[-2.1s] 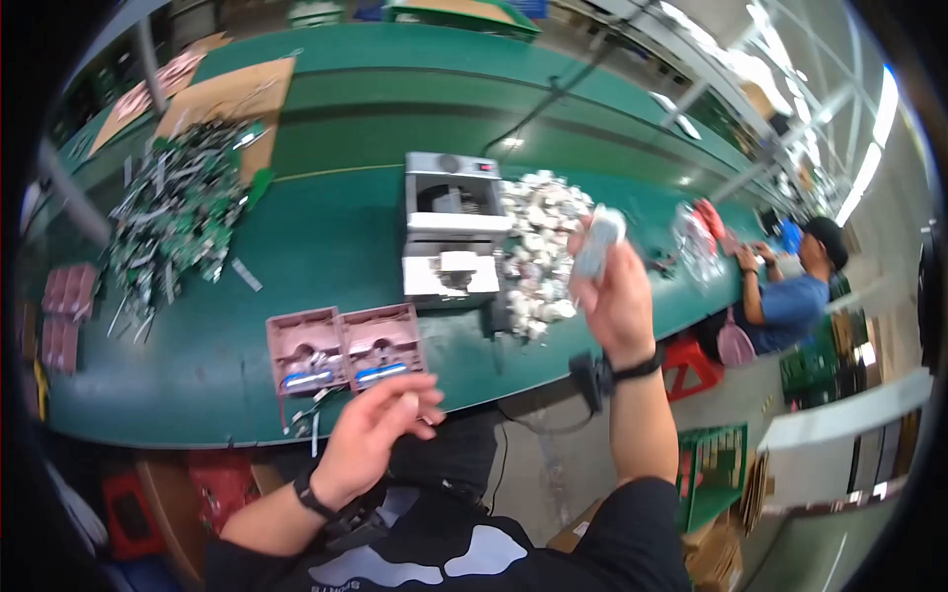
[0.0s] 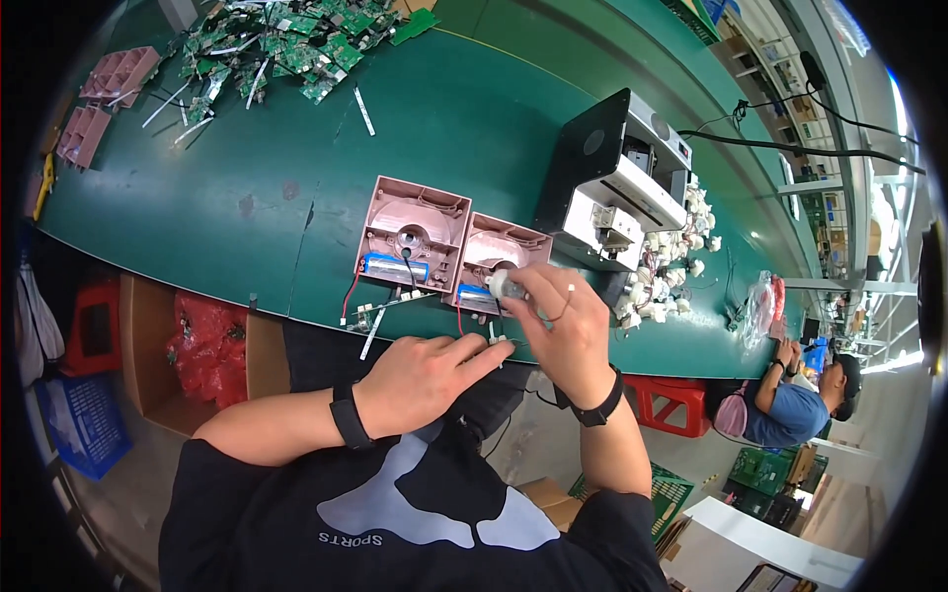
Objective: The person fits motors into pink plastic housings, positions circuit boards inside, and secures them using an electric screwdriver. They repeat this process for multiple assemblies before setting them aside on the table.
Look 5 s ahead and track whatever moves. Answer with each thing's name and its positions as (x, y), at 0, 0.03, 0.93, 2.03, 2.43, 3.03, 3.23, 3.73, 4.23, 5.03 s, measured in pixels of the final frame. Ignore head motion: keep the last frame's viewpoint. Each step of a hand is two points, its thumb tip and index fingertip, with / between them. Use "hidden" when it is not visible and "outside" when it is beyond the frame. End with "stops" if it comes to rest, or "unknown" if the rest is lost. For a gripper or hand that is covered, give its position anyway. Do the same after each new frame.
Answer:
small round white motor: hidden hidden hidden (423, 368) (406, 364) (438, 414) (438, 420) (413, 249) stops
left hand: (461, 370)/(500, 346) (461, 371)/(500, 347) (469, 375)/(484, 359) (434, 403)/(462, 336) (422, 393)/(442, 326) (427, 443)/(454, 404) (433, 444)/(452, 410) (399, 260)/(403, 227) (400, 260)/(402, 231) (400, 238)/(400, 195)
right hand: (517, 300)/(524, 276) (514, 299)/(520, 275) (516, 295)/(516, 280) (472, 356)/(466, 319) (472, 393)/(465, 376) (518, 357)/(515, 354) (505, 380)/(500, 375) (455, 457)/(456, 425) (610, 323)/(617, 308) (645, 227)/(653, 220)

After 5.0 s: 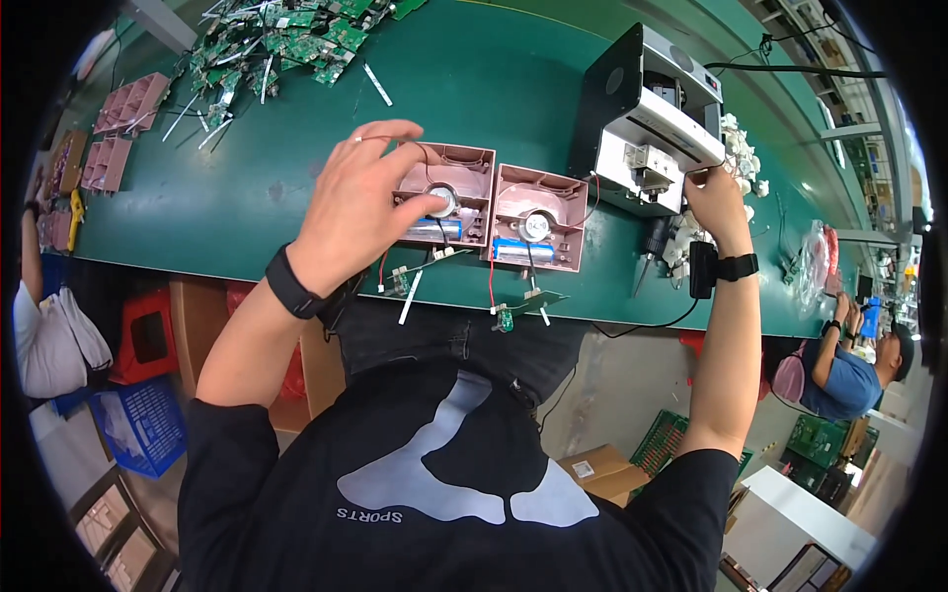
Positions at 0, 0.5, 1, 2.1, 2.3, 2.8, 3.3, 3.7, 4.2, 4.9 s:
pink plastic housing with battery: (450, 192) (439, 196) (440, 197) (446, 207) (446, 212) (449, 212) (451, 212) (449, 210) (452, 210) (458, 212)
black electric screwdriver: (655, 237) (655, 237) hidden (799, 185) (781, 219) (709, 246) (689, 230) (793, 255) (770, 230) (649, 223)
left hand: (433, 201)/(427, 158) (419, 195)/(414, 141) (410, 201)/(410, 141) (427, 210)/(413, 159) (432, 216)/(418, 162) (442, 215)/(424, 163) stops
right hand: (691, 175)/(698, 167) (676, 184)/(689, 175) (689, 183)/(699, 158) (833, 160)/(806, 147) (825, 194)/(794, 172) (734, 231)/(716, 195) (681, 192)/(675, 175) (846, 254)/(820, 207) (828, 203)/(789, 161) (637, 205)/(631, 167)

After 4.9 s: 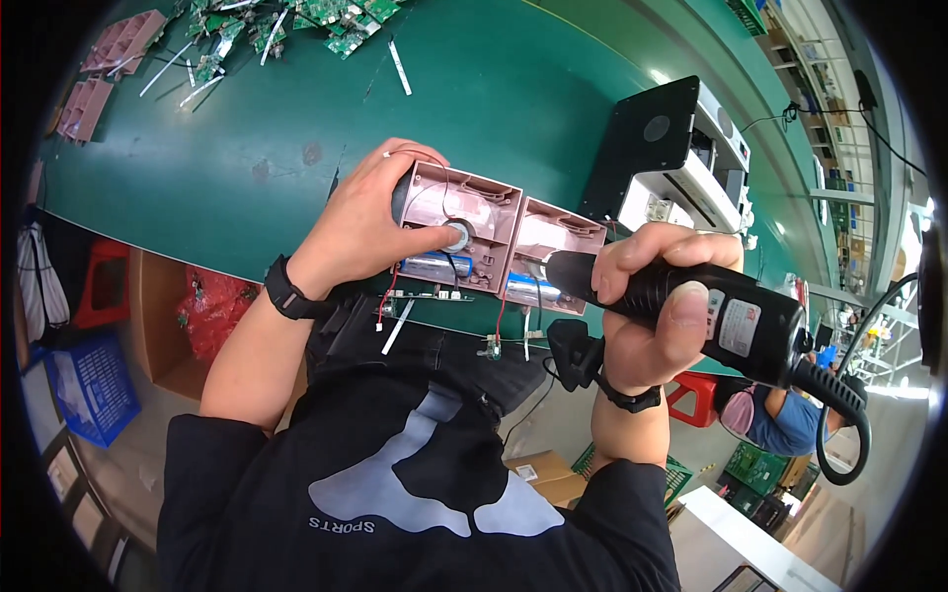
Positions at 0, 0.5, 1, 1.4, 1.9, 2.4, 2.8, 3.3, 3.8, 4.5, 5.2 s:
pink plastic housing with battery: (461, 226) (451, 225) (449, 221) (459, 220) (463, 221) (442, 215) (417, 205) (451, 224) (458, 226) (432, 232) (458, 229)
black electric screwdriver: (681, 303) (749, 348) (783, 276) (718, 351) (633, 253) (619, 230) (584, 199) (787, 348) (784, 347) (787, 275) (593, 236)
left hand: (448, 232)/(434, 168) (442, 232)/(431, 169) (441, 226)/(430, 160) (449, 227)/(434, 163) (456, 231)/(445, 168) (447, 228)/(438, 163) (444, 223)/(432, 162) (438, 240)/(421, 163) (446, 316)/(469, 269) (382, 203)/(391, 157) (426, 196)/(435, 158)
right hand: (691, 301)/(680, 246) (792, 357)/(772, 294) (834, 271)/(810, 234) (802, 400)/(765, 285) (621, 230)/(613, 173) (519, 202)/(564, 161) (478, 184)/(518, 156) (844, 381)/(831, 316) (845, 394)/(837, 326) (844, 268)/(815, 226) (606, 231)/(554, 132)

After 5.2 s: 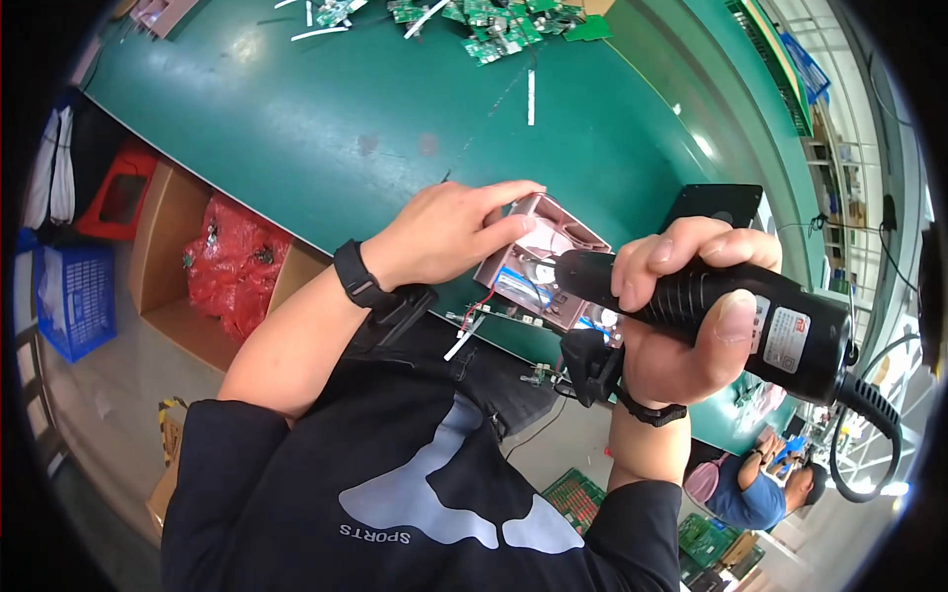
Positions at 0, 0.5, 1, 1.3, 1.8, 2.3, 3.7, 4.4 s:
pink plastic housing with battery: (539, 260) (529, 257) (590, 272) (594, 265) (684, 145) (713, 94) (823, 282) (823, 282)
pink plastic housing with battery: (598, 318) (598, 318) (615, 304) (605, 295) (664, 190) (722, 114) (823, 299) (823, 299)
small round white motor: hidden hidden (626, 325) (618, 318) (662, 197) (716, 110) (783, 193) hidden
black electric screwdriver: (704, 306) (683, 287) (759, 442) (716, 447) (695, 467) (697, 462) (650, 223) (650, 223)
pink plastic housing with battery: (180, 4) (180, 4) (180, 4) (180, 4) (180, 4) (180, 4) (180, 4) outside
left hand: (524, 223)/(533, 189) (522, 220)/(533, 186) (570, 290)/(543, 268) (561, 293)/(533, 280) (592, 146)/(574, 135) (698, 67)/(687, 59) (518, 291)/(531, 275) outside
right hand: (753, 315)/(713, 235) (691, 269)/(671, 218) (802, 469)/(800, 427) (731, 441)/(736, 422) (682, 470)/(691, 443) (685, 468)/(687, 445) (587, 281)/(635, 268) (605, 333)/(608, 333)

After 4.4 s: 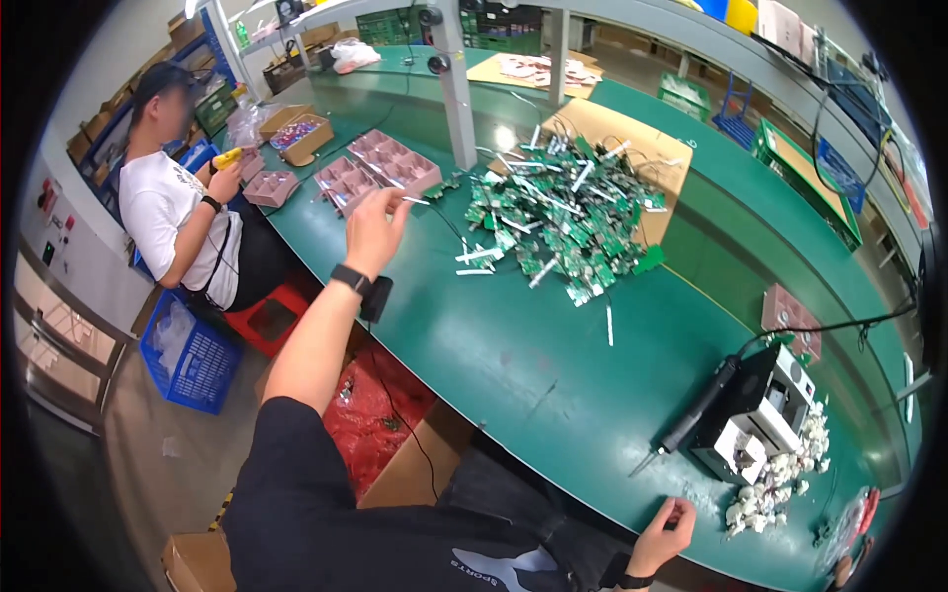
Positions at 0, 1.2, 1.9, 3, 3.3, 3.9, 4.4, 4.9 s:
pink plastic housing with battery: (336, 178) (426, 286) (601, 387) stops
pink plastic housing with battery: (360, 195) (472, 322) (643, 430) (644, 429) (644, 429) (644, 429) (645, 429) (637, 431)
green circuit board with wires: hidden hidden hidden (590, 143) (606, 324) (604, 441) (629, 404) (623, 418)
green circuit board with wires: hidden hidden hidden (599, 157) (628, 334) (619, 487) (625, 568) (539, 564)
left hand: (403, 206)/(400, 199) (434, 310)/(430, 299) (604, 424)/(605, 407) (605, 147)/(615, 142) (626, 309)/(650, 291) (616, 467)/(638, 425) (617, 448)/(627, 394) (598, 447)/(631, 403)
right hand: (671, 503)/(674, 503) (664, 503)/(664, 509) (653, 511)/(655, 515) (655, 507)/(655, 512) (662, 510)/(671, 509) (608, 507)/(616, 496) (626, 559)/(631, 553) (551, 565)/(572, 552)

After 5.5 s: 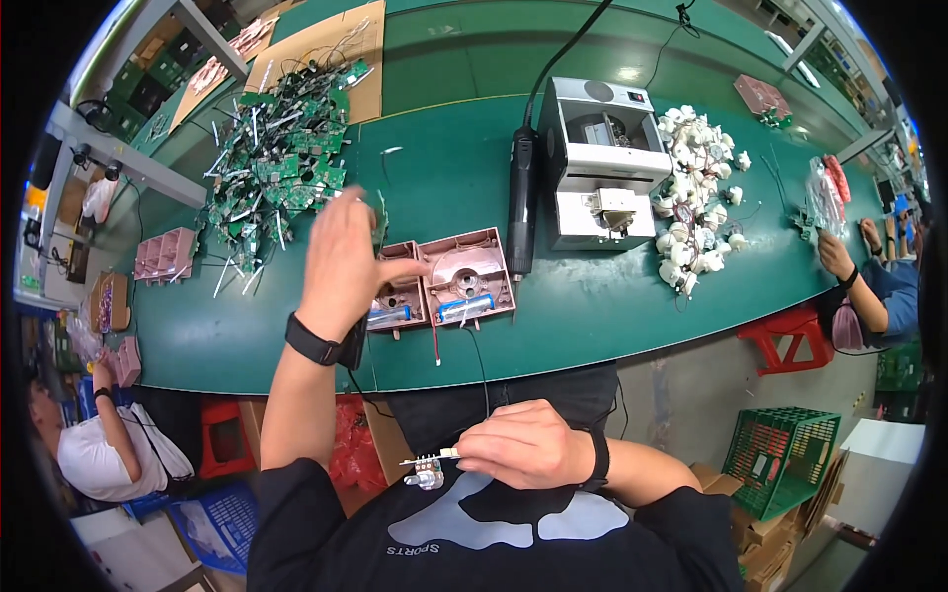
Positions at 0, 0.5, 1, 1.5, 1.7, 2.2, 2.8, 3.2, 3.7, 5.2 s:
black electric screwdriver: (521, 203) (521, 203) (521, 203) (521, 203) (521, 203) (521, 203) (521, 203) (521, 203) (524, 195) (652, 246)
pink plastic housing with battery: (467, 277) (473, 276) (474, 281) (473, 279) (476, 283) (477, 304) (446, 344) (450, 301) (439, 291) (508, 303)
green circuit board with wires: (379, 222) (391, 195) stops
green circuit board with wires: (431, 463) (445, 443) (434, 449) (428, 462) (436, 446) (439, 423) (456, 407) (466, 397) (462, 369) (512, 397)
left hand: (414, 274)/(372, 209) (461, 327)/(468, 235) (456, 322)/(476, 239) (450, 319)/(470, 239) (453, 325)/(469, 253) (459, 361)/(476, 325) (419, 404)/(445, 373) (438, 355)/(450, 323) (433, 343)/(437, 315) (499, 357)/(506, 324)
right hand: (461, 464)/(460, 447) (467, 451)/(469, 430) (459, 452)/(457, 432) (456, 463)/(455, 444) (460, 450)/(461, 432) (461, 431)/(461, 418) (518, 345)/(518, 303) (479, 351)/(472, 342) (496, 259)/(534, 243) (526, 362)/(517, 363)

